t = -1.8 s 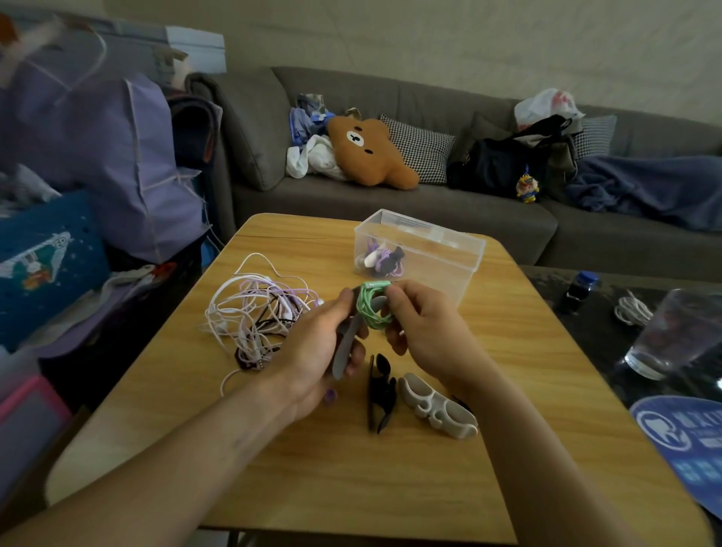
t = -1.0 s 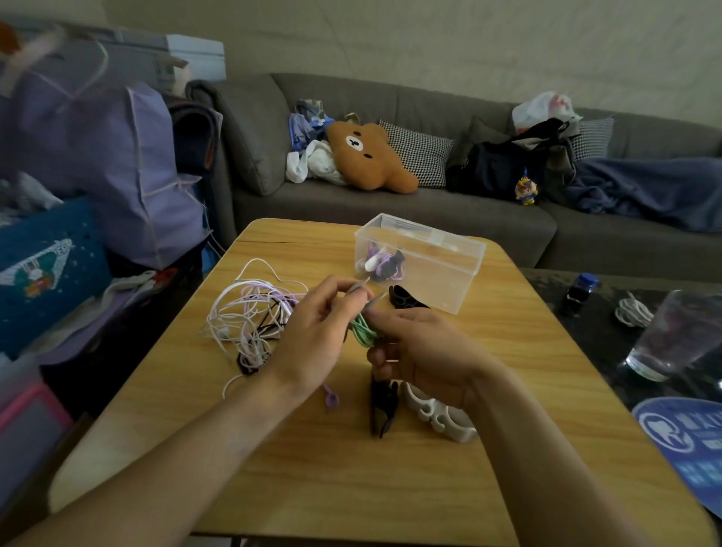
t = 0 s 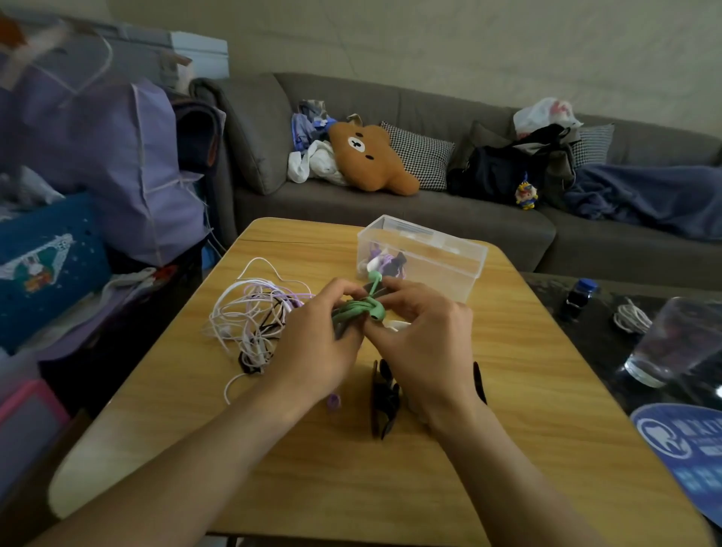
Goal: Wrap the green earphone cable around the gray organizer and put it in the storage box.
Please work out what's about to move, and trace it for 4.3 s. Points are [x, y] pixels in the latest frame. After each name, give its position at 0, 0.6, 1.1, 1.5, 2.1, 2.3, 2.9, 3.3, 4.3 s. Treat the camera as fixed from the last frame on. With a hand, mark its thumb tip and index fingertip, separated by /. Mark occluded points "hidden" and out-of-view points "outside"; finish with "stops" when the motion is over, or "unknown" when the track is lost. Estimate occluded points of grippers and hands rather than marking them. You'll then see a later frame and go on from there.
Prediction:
gray cable organizer: [355, 310] [357, 301] [346, 293] [332, 287] [343, 269] [352, 271] [349, 283] [366, 317] [359, 315]
left hand: [363, 318]/[371, 295] [342, 316]/[362, 292] [352, 315]/[356, 281] [348, 309]/[339, 274] [352, 289]/[340, 219] [358, 288]/[357, 230] [357, 304]/[362, 289] [351, 318]/[349, 341] [370, 305]/[364, 328]
right hand: [366, 316]/[370, 294] [363, 315]/[360, 293] [364, 319]/[356, 294] [359, 312]/[355, 290] [376, 300]/[376, 280] [381, 304]/[384, 278] [380, 318]/[359, 288] [365, 318]/[357, 308] [375, 305]/[381, 304]

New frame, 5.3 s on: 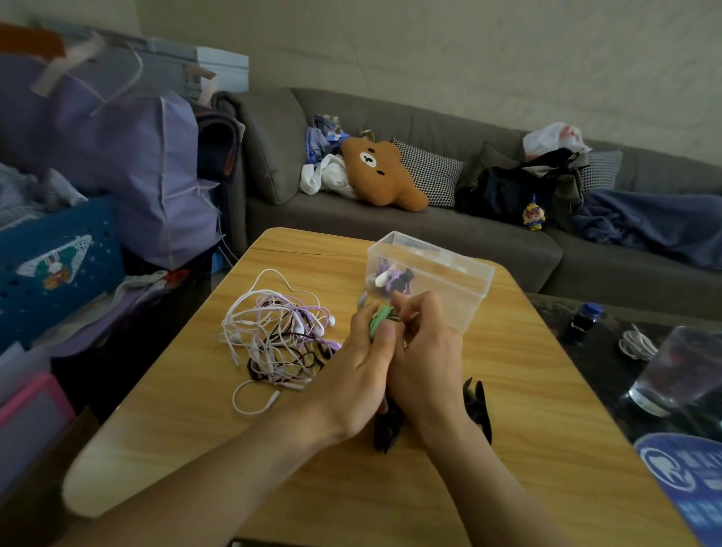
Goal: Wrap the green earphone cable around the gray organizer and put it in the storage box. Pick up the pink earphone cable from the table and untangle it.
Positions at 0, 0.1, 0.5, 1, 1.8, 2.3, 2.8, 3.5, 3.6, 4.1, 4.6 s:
green earphone cable: [381, 317] [382, 316] [379, 315] [370, 308] [382, 326] [387, 340] [452, 239] [431, 294] stops
gray cable organizer: [373, 312] [373, 313] [370, 315] [370, 322] [382, 332] [392, 343] [445, 236] [424, 290] stops
left hand: [393, 313]/[398, 288] [391, 314]/[397, 297] [388, 313]/[388, 302] [353, 290]/[364, 319] [388, 326]/[383, 301] [404, 351]/[406, 309] [381, 323]/[384, 328] [383, 315]/[383, 324] [379, 312]/[378, 322] [375, 315]/[375, 320] [320, 310]/[295, 260]
right hand: [391, 315]/[400, 320] [388, 317]/[400, 319] [393, 317]/[403, 320] [392, 317]/[385, 304] [402, 294]/[398, 322] [404, 313]/[383, 335] [477, 207]/[469, 229] [415, 258]/[439, 277] [412, 253]/[438, 274] [398, 290]/[405, 273] [375, 235]/[367, 230]

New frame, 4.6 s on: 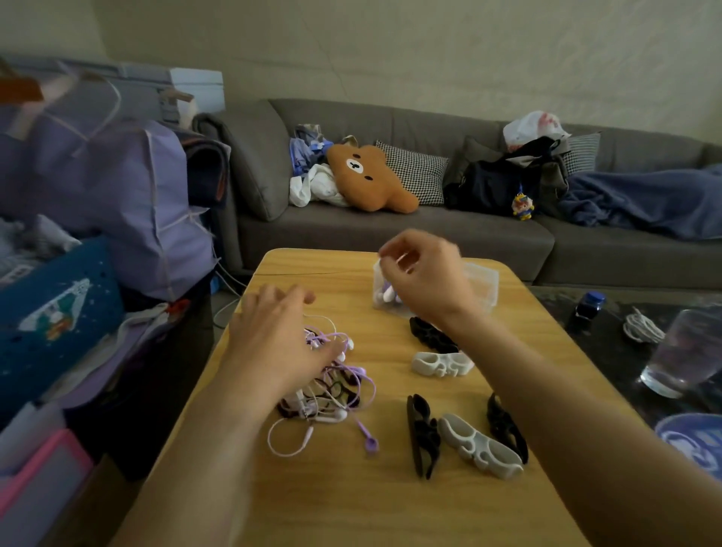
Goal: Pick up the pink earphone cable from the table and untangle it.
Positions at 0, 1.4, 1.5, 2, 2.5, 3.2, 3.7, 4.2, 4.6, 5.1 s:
pink earphone cable: [345, 378] [390, 348] [392, 337] [387, 304] [385, 360] [355, 392] [352, 391] [342, 400] [328, 406] [330, 399]
tangle of white and black earphones: [315, 389] [353, 365] [356, 367] [350, 348] [353, 359] [357, 373] [364, 371] [351, 368] [341, 372] [345, 370]
left hand: [345, 341]/[312, 292] [360, 299]/[358, 303] [362, 316]/[354, 307] [336, 311]/[326, 303] [349, 333]/[352, 328] [345, 337]/[341, 340] [351, 341]/[348, 338] [343, 319]/[329, 324] [328, 312]/[315, 315] [320, 320]/[317, 306]
right hand: [389, 259]/[381, 255] [389, 306]/[387, 304] [409, 286]/[407, 290] [444, 247]/[428, 245] [417, 349]/[383, 326] [358, 334]/[345, 313] [363, 326]/[360, 318] [361, 349]/[360, 322] [370, 325]/[355, 322] [366, 343]/[359, 322]

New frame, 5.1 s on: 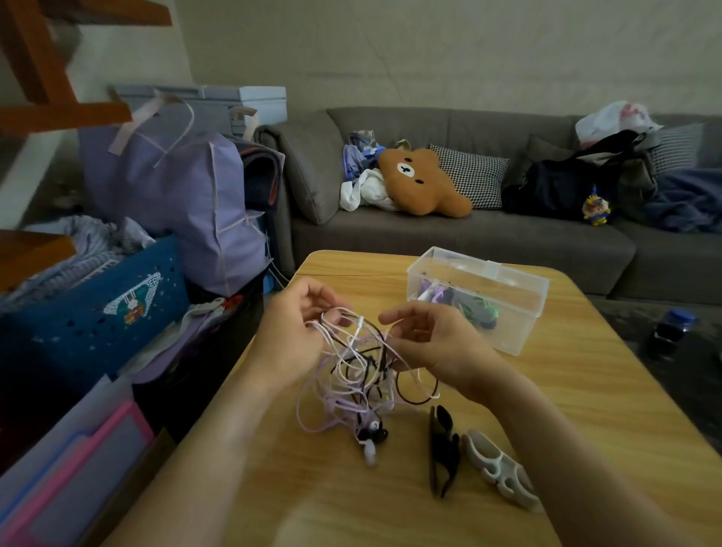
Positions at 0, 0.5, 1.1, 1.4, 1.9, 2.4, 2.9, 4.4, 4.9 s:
pink earphone cable: [342, 399] [367, 381] [397, 381] [401, 376] [395, 383] [397, 404] [465, 283] [428, 306] [441, 348]
tangle of white and black earphones: [361, 372] [374, 377] [388, 367] [390, 371] [388, 369] [397, 381] [382, 377] [391, 393] [386, 392]
left hand: [341, 320]/[338, 305] [395, 318]/[393, 301] [362, 351]/[377, 334] [398, 325]/[392, 299] [378, 319]/[376, 318] [413, 323]/[414, 298] [375, 342]/[369, 362] [408, 325]/[401, 353] [406, 332]/[401, 360]
right hand: [386, 346]/[381, 324] [387, 325]/[388, 306] [416, 299]/[399, 299] [400, 295]/[387, 299] [412, 311]/[406, 311] [406, 304]/[402, 313] [554, 200]/[535, 199] [445, 262]/[422, 274] [446, 274]/[459, 236]

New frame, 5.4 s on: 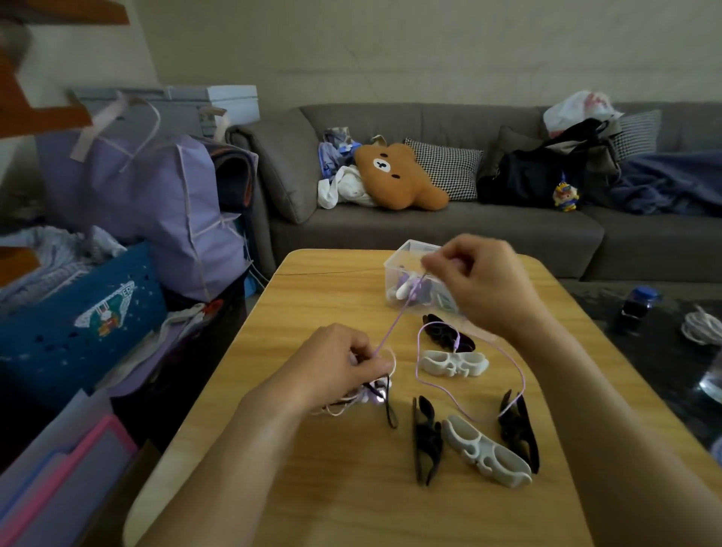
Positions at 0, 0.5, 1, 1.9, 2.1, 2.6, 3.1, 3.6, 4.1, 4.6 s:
pink earphone cable: [429, 310] [433, 377] [425, 293] [418, 330] [417, 325] [415, 318] [417, 318] [412, 315] [412, 305] [400, 320]
tangle of white and black earphones: [365, 388] [369, 378] [370, 384] [367, 358] [361, 342] [375, 360] [359, 336] [366, 354] [358, 348] [343, 358]
left hand: [395, 362]/[379, 370] [382, 334]/[394, 334] [388, 362]/[383, 381] [378, 329]/[376, 297] [347, 295]/[347, 295] [384, 334]/[375, 338] [334, 294]/[342, 290] [368, 303]/[364, 332] [357, 299]/[362, 292] [320, 280]/[328, 289]
right hand: [422, 259]/[430, 272] [366, 328]/[370, 321] [458, 231]/[448, 240] [396, 282]/[392, 302] [401, 266]/[393, 288] [409, 270]/[397, 294] [415, 270]/[396, 283] [403, 265]/[386, 283] [417, 250]/[400, 271] [385, 283]/[373, 299]

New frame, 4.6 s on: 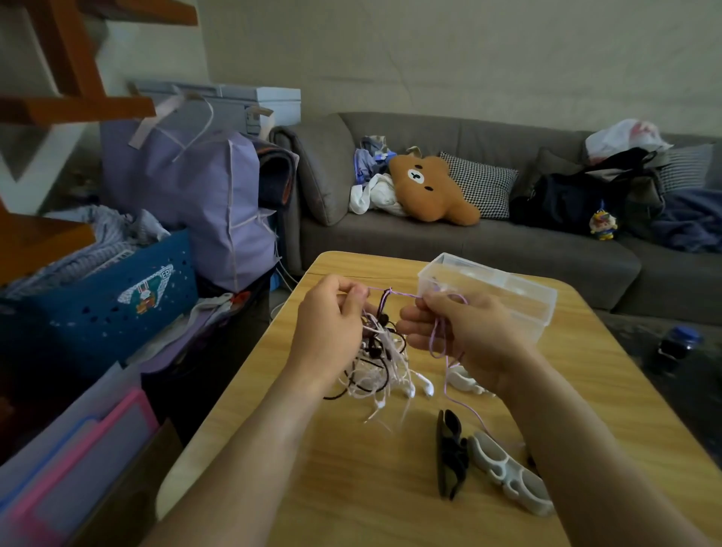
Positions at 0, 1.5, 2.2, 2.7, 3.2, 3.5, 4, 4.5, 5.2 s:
pink earphone cable: [437, 330] [456, 324] [447, 329] [450, 332] [450, 330] [455, 338] [455, 333] [451, 331] [444, 330]
tangle of white and black earphones: [376, 361] [384, 369] [383, 382] [386, 382] [389, 385] [389, 388] [381, 378] [379, 387] [377, 386]
left hand: [361, 283]/[368, 292] [379, 306]/[376, 314] [391, 339]/[391, 322] [403, 345]/[398, 329] [383, 351]/[401, 301] [399, 340]/[386, 354] [368, 320]/[374, 282] [430, 325]/[420, 316] [397, 312]/[404, 300]
right hand: [425, 292]/[411, 307] [469, 264]/[449, 278] [405, 315]/[409, 319] [418, 294]/[416, 298] [409, 301]/[409, 310] [445, 268]/[428, 306] [434, 279]/[426, 305] [425, 292]/[424, 306] [409, 309]/[405, 297]

